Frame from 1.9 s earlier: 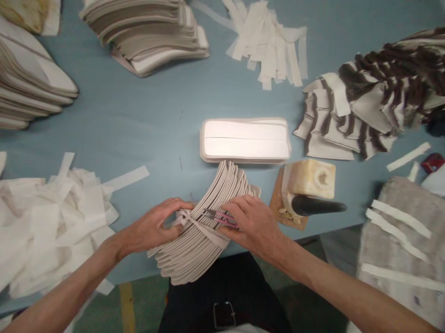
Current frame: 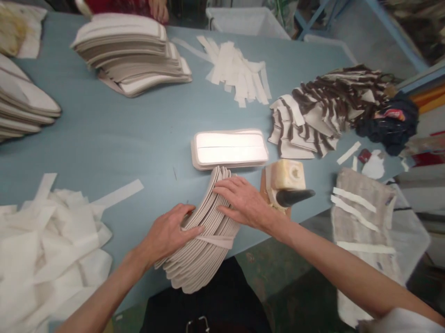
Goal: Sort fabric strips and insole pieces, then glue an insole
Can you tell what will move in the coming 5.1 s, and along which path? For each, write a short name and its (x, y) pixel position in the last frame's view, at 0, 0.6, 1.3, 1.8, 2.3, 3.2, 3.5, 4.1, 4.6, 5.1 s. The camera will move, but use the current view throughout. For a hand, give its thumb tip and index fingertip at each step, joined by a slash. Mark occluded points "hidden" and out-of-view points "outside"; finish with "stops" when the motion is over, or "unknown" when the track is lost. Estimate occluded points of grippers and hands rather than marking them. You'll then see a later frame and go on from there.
thick bundle of beige insole pieces: (202, 231) (205, 233) (215, 236) (214, 238) (218, 242) (224, 264) stops
thin stack of beige insole pieces: hidden (199, 207) (202, 211) (201, 210) (205, 213) (212, 196) (206, 209) (169, 219) (209, 239) (244, 273)
knotted beige fabric tie: (205, 239) (210, 238) (214, 242) (215, 243) (216, 250) (227, 299) stops
left hand: (201, 226)/(197, 211) (194, 221)/(197, 216) (203, 228)/(198, 220) (204, 228)/(197, 219) (200, 231)/(196, 221) (143, 211)/(173, 209) (164, 225)/(170, 214) (106, 251)/(95, 215) (139, 246)/(136, 236) (195, 255)/(180, 259)
right hand: (218, 206)/(210, 193) (214, 199)/(209, 188) (217, 201)/(209, 188) (213, 200)/(207, 188) (216, 193)/(212, 191) (264, 173)/(247, 180) (260, 194)/(241, 196) (240, 177)/(228, 166) (265, 236)/(252, 214) (296, 255)/(281, 251)

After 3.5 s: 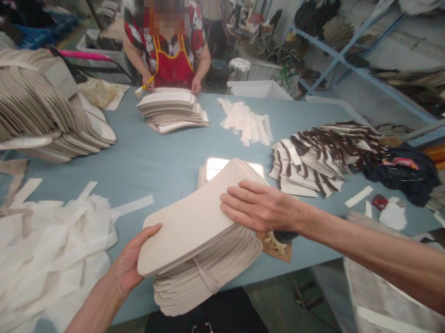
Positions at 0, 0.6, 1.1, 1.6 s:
thin stack of beige insole pieces: (198, 220) (169, 220) (196, 246) (222, 291)
left hand: (164, 230)/(171, 224) (124, 233)/(120, 212) (144, 238)/(141, 234) (182, 254)/(169, 259)
right hand: (236, 209)/(223, 210) (221, 194)/(219, 187) (240, 249)/(238, 234) (280, 288)/(271, 288)

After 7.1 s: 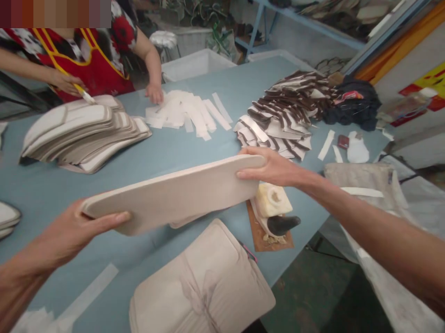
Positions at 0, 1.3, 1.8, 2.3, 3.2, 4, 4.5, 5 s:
thick bundle of beige insole pieces: (202, 285) (202, 285) (203, 307) (209, 318) outside outside outside outside
thin stack of beige insole pieces: (177, 194) (201, 180) stops
knotted beige fabric tie: (200, 298) (200, 298) (206, 300) (203, 306) (174, 294) (174, 313) outside (108, 330)
left hand: (132, 210)/(130, 205) (170, 202)/(179, 193) (201, 303)/(194, 260) (199, 302)/(188, 260) (177, 328)/(172, 297) outside outside outside

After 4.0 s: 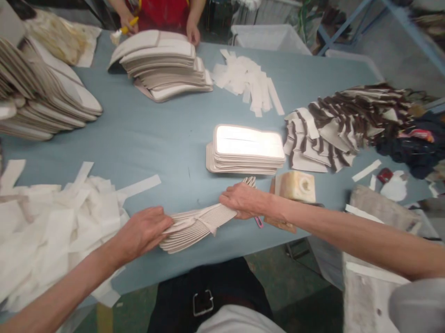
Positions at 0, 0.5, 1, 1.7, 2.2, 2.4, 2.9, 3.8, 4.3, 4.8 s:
thick bundle of beige insole pieces: (205, 222) (231, 227) (213, 229) (201, 224) (199, 223) (199, 227) (207, 239) (213, 232) (217, 237) (217, 226)
knotted beige fabric tie: (202, 218) (144, 228) (145, 210) stops
left hand: (175, 229)/(168, 235) (123, 241)/(127, 241) (151, 244)/(144, 206) (184, 235)/(175, 231) (182, 236)/(180, 232) (182, 234)/(171, 216) (177, 239)/(174, 213) (178, 241)/(191, 218) (173, 245)/(187, 228) (181, 209)/(178, 205)
right hand: (229, 212)/(225, 206) (252, 236)/(257, 223) (236, 242)/(236, 230) (227, 235)/(232, 216) (226, 231)/(232, 212) (226, 239)/(229, 223) (229, 253)/(223, 233) (229, 258)/(227, 230) (254, 229)/(255, 230) (249, 235)/(242, 245)

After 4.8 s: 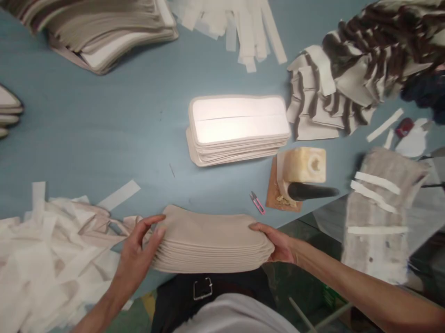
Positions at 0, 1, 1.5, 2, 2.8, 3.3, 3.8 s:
thick bundle of beige insole pieces: (211, 240) (213, 236) (221, 240) (226, 236) (229, 239) (230, 231) (224, 235)
left hand: (164, 229)/(163, 219) (195, 209)/(188, 217) (215, 222)/(201, 216) unknown
right hand: (250, 227)/(243, 239) (249, 228)/(241, 234) (256, 251)/(250, 245) (270, 247)/(257, 243) (263, 250)/(250, 244) (259, 247)/(250, 242) (255, 247)/(249, 244)

